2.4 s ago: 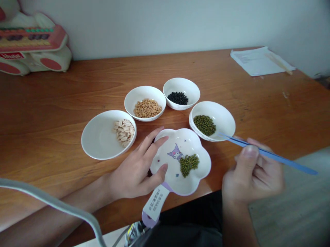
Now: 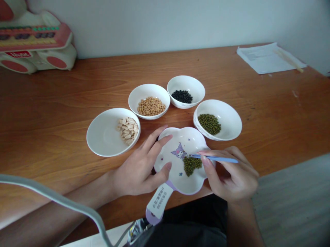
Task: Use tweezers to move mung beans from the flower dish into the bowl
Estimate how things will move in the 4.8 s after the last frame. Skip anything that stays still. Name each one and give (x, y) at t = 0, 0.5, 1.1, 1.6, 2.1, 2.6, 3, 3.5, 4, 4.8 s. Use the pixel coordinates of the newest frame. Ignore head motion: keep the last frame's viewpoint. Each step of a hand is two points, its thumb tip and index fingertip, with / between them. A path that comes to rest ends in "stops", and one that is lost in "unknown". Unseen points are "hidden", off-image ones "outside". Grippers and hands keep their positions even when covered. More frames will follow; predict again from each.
blue tweezers: (214, 158) (267, 152) (212, 161) (256, 167) (219, 165) (209, 163) (264, 170) (215, 166) (237, 168) (225, 159)
right hand: (203, 155)/(201, 157) (244, 148)/(250, 139) (201, 159)/(198, 157) (226, 153)/(227, 147) (206, 160)/(203, 160) (198, 160)/(196, 160) (201, 167)/(201, 158) (204, 160)/(200, 159) (206, 162)/(204, 155) (209, 157)/(209, 156)

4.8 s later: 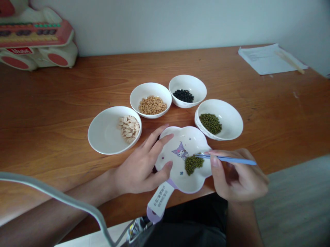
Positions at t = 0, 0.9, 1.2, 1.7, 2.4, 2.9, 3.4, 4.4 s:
blue tweezers: (226, 158) (228, 160) (279, 154) (239, 167) (227, 164) (237, 169) (213, 176) (209, 171)
right hand: (210, 156)/(210, 156) (212, 156)/(211, 154) (251, 149)/(258, 140) (217, 162)/(218, 158) (211, 161)/(210, 155) (216, 161)/(217, 154) (200, 167)/(197, 163) (197, 166)/(193, 161)

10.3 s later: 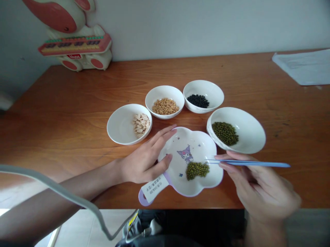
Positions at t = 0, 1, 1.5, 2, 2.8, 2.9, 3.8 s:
blue tweezers: (246, 163) (233, 167) (232, 167) (228, 165) (290, 174) (260, 173) (246, 172)
right hand: (219, 164)/(227, 153) (217, 166)/(213, 163) (216, 166)/(212, 162) (215, 165)/(210, 161) (253, 163)/(262, 156) (232, 167)/(237, 162) (225, 165)/(227, 162)

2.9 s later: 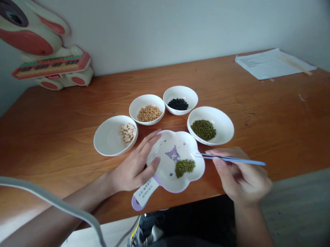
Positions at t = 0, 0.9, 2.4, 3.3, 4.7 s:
blue tweezers: (230, 159) (220, 160) (261, 157) (234, 152) (207, 164)
white and purple flower-shaped dish with handle: (174, 163) (176, 161) (176, 161) (177, 161) (181, 176)
left hand: (158, 159)/(165, 135) (159, 160)/(166, 135) (158, 160)/(165, 135) (158, 160)/(164, 135) (165, 178)/(168, 141)
right hand: (211, 158)/(212, 153) (206, 158)/(203, 155) (229, 150)/(231, 143) (216, 152)/(214, 145) (199, 168)/(195, 165)

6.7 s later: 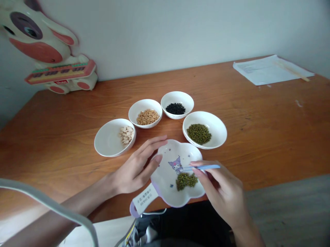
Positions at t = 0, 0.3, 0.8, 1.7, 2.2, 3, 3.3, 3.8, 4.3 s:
blue tweezers: (201, 167) (188, 154) (202, 161) (241, 159) (207, 165) (197, 160) (200, 161) (196, 161) (196, 161)
white and purple flower-shaped dish with handle: (177, 174) (169, 168) (172, 167) stops
left hand: (160, 158)/(171, 143) (156, 179)/(157, 141) (152, 168)/(155, 138) stops
right hand: (197, 169)/(191, 167) (184, 157)/(178, 154) (191, 163)/(187, 159) (219, 154)/(217, 145) (194, 167)/(190, 162) (188, 163)/(182, 161) (190, 164)/(185, 161) (188, 163)/(182, 162) (188, 164)/(182, 162)

